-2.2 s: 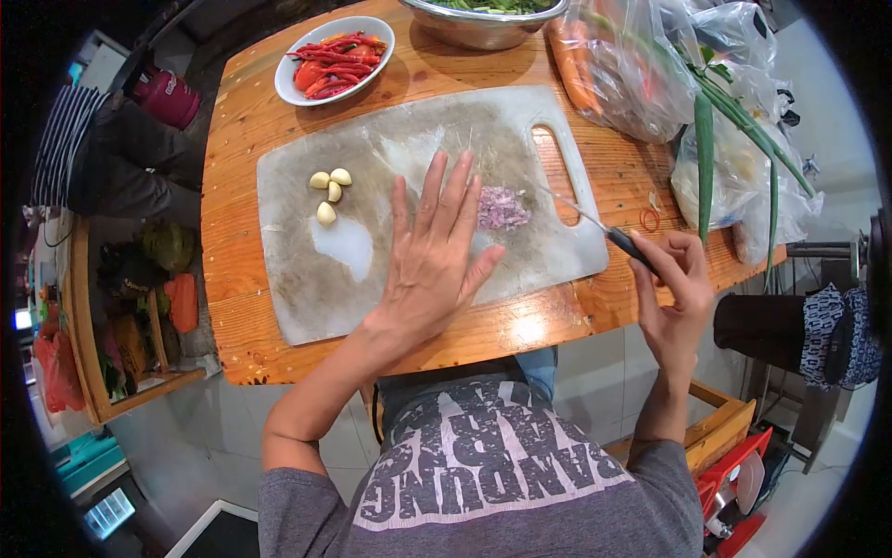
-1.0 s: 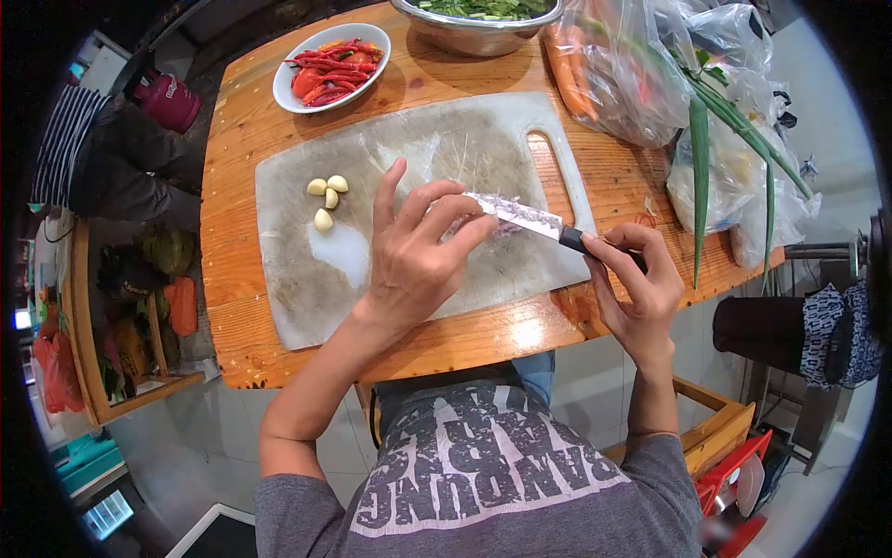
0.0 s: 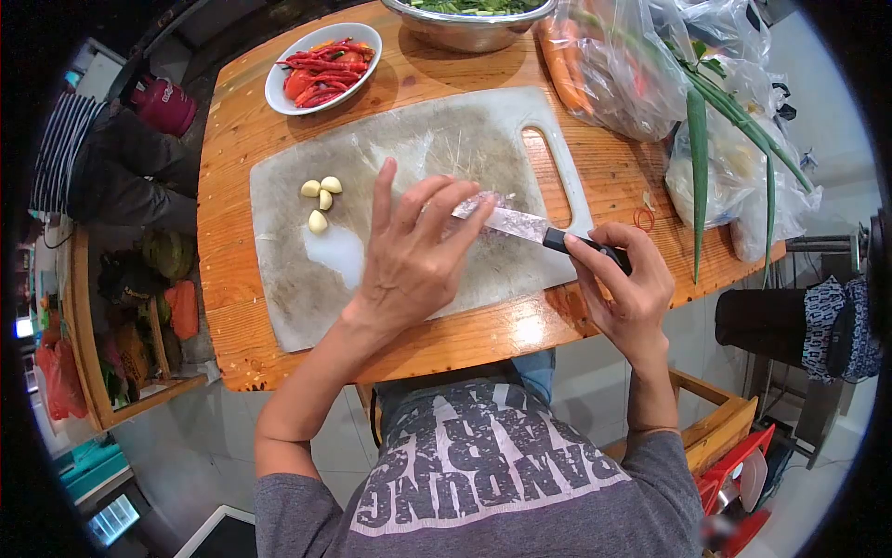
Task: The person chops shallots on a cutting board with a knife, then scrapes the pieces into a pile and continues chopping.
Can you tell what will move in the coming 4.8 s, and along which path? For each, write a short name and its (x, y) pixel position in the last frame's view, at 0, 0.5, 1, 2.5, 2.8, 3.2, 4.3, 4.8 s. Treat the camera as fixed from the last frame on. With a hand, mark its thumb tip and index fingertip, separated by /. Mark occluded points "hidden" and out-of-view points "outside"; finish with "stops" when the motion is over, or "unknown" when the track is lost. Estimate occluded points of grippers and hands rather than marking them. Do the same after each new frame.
black-handled kitchen knife: (534, 230) (524, 235) (526, 237) (569, 231) (558, 231) (485, 272) (549, 239) (582, 237)
pile of chopped shallots: (496, 213) (477, 213) (463, 208) (482, 215) stops
left hand: (450, 242)/(489, 205) (487, 268)/(518, 229) (477, 252)/(518, 223) (451, 205)/(447, 194) (439, 209)/(437, 195) (414, 174)/(419, 170) (423, 228)/(490, 200) (442, 215)/(455, 191)
right hand: (578, 267)/(573, 237) (569, 274)/(559, 239) (561, 280)/(550, 239) (617, 259)/(615, 235) (607, 261)/(605, 238) (531, 299)/(523, 272) (595, 282)/(589, 257) (609, 273)/(608, 246)

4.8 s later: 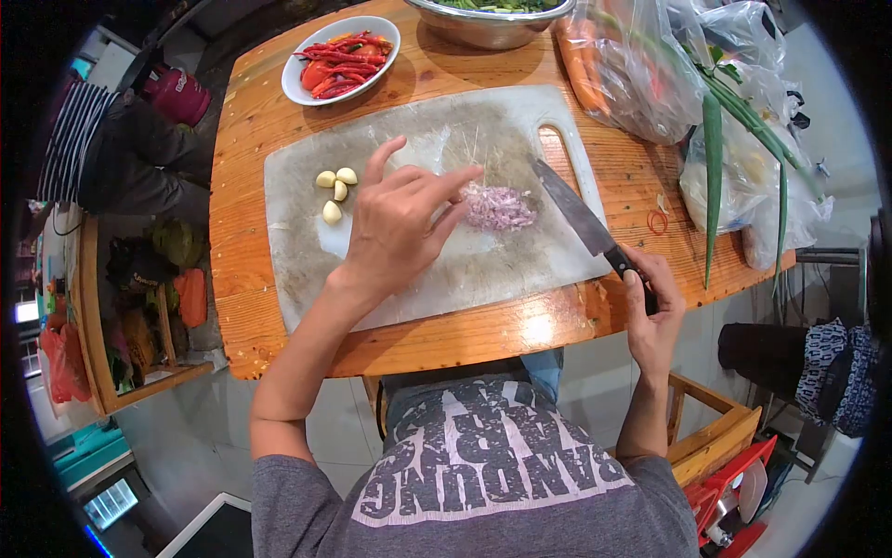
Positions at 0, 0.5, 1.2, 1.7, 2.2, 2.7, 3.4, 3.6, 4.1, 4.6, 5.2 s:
black-handled kitchen knife: (596, 237) (595, 236) (598, 237) (609, 205) (593, 148) (502, 270) (514, 247) (521, 245) (515, 239) (515, 246) (508, 248)
white plastic cutting board: (436, 208) (436, 208) (434, 211) (446, 225) (442, 253) (455, 257) (459, 248) stops
pile of chopped shallots: (496, 208) (496, 208) (496, 208) (508, 204) (499, 204) (515, 204) stops
left hand: (458, 209)/(472, 186) (422, 197)/(430, 161) (273, 151)/(283, 126) (294, 189)/(282, 156) (303, 282)/(267, 245) (331, 303)/(282, 264) (429, 249)/(429, 176) (447, 242)/(458, 173) (451, 243)/(454, 166) unknown
right hand: (622, 274)/(622, 247) (622, 282)/(625, 245) (616, 282)/(622, 260) (623, 254)/(629, 234) (617, 199)/(620, 165) (546, 316)/(532, 281) (557, 290)/(548, 253) (559, 288)/(559, 252) (553, 288)/(551, 253) (556, 299)/(551, 255) (543, 314)/(534, 269)

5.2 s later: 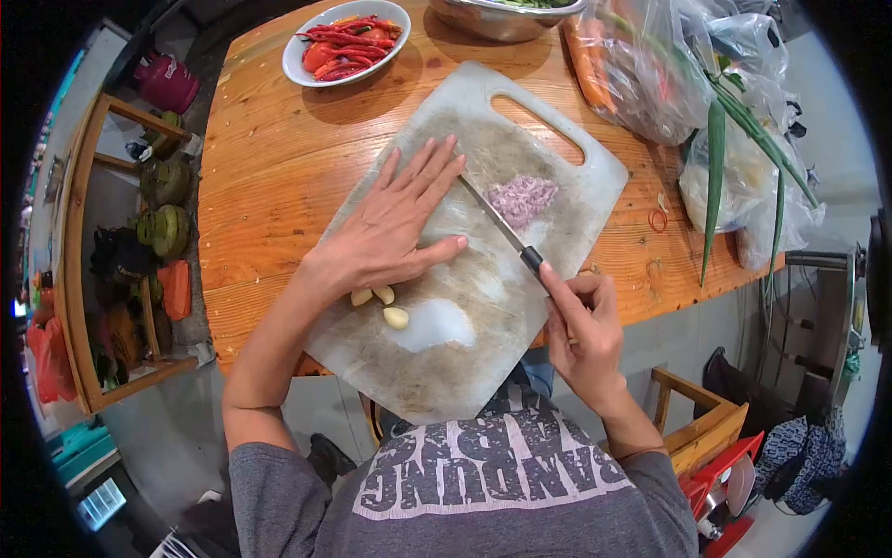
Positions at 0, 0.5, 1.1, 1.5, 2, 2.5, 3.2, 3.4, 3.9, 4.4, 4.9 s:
black-handled kitchen knife: (517, 241) (515, 230) (526, 231) (528, 226) (535, 221) (537, 220) (526, 233) (534, 228) (533, 227) (518, 229) (530, 226)
right hand: (549, 308)/(545, 264) (558, 295)/(547, 257) (569, 291)/(559, 254) (568, 286)/(559, 248) (580, 275)/(571, 238) (577, 265)/(569, 231) (560, 297)/(557, 257) (574, 278)/(568, 239) (568, 278)/(567, 242) (555, 288)/(551, 255) (566, 273)/(561, 241)

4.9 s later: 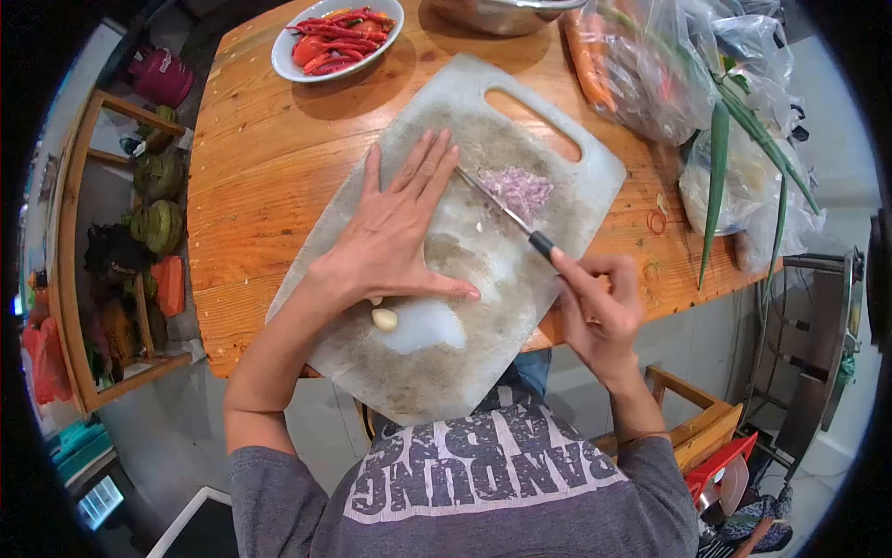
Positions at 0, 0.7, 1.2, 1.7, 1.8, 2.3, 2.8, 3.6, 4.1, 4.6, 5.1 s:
black-handled kitchen knife: (524, 227) (530, 226) (513, 246) (516, 238) (509, 242) (518, 231) (520, 233) (518, 224) (522, 220) (520, 235) (540, 215)
right hand: (561, 275)/(557, 244) (570, 270)/(564, 237) (541, 294)/(536, 260) (543, 286)/(543, 253) (534, 298)/(531, 262) (548, 282)/(550, 246) (553, 279)/(551, 249) (548, 273)/(544, 241) (558, 271)/(552, 241) (543, 284)/(541, 251) (576, 256)/(572, 221)

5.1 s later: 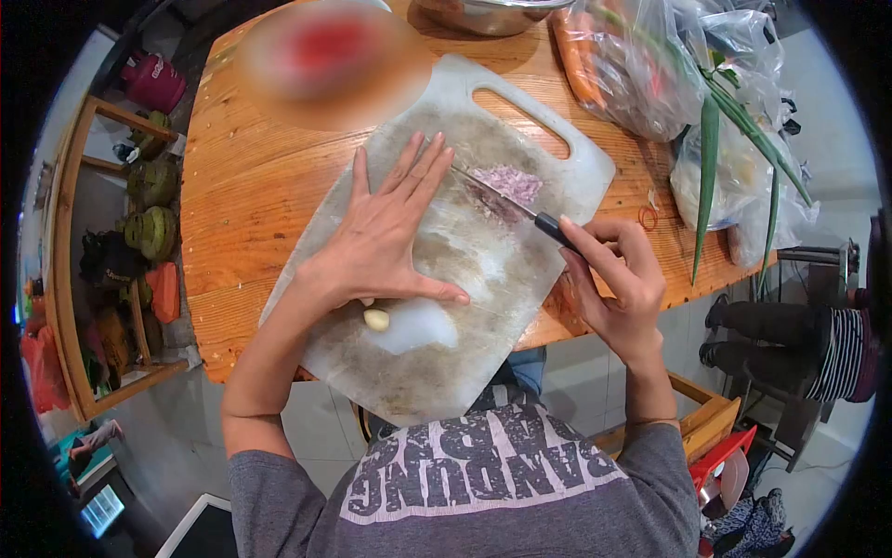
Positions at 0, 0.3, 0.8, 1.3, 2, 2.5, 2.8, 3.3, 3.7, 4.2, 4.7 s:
black-handled kitchen knife: (530, 213) (529, 209) (524, 210) (524, 218) (533, 212) (531, 185) (522, 188) (530, 201) (525, 202) (518, 206) (531, 197)
right hand: (567, 254)/(562, 219) (565, 249)/(557, 215) (560, 244)/(550, 212) (562, 252)/(554, 218) (568, 244)/(568, 209) (581, 218)/(563, 182) (572, 223)/(555, 187) (579, 244)/(557, 209) (572, 236)/(551, 202) (560, 249)/(541, 214) (581, 239)/(561, 204)

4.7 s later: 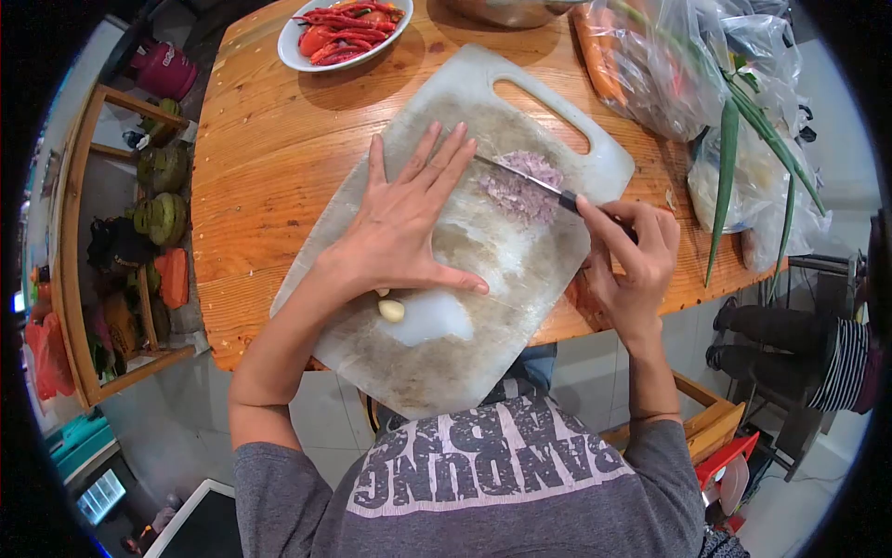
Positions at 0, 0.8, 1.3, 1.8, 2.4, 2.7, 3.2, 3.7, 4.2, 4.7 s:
black-handled kitchen knife: (552, 191) (539, 213) (537, 209) (543, 204) (547, 193) (543, 202) (541, 206) (557, 199) (554, 186) (558, 186)
right hand: (600, 235)/(582, 199) (577, 266)/(569, 229) (573, 252)/(563, 219) (583, 246)/(573, 219) (593, 236)/(575, 199) (586, 249)/(570, 209) (574, 247)/(564, 215) (597, 243)/(585, 206) (600, 219)/(581, 190) (595, 218)/(578, 186)

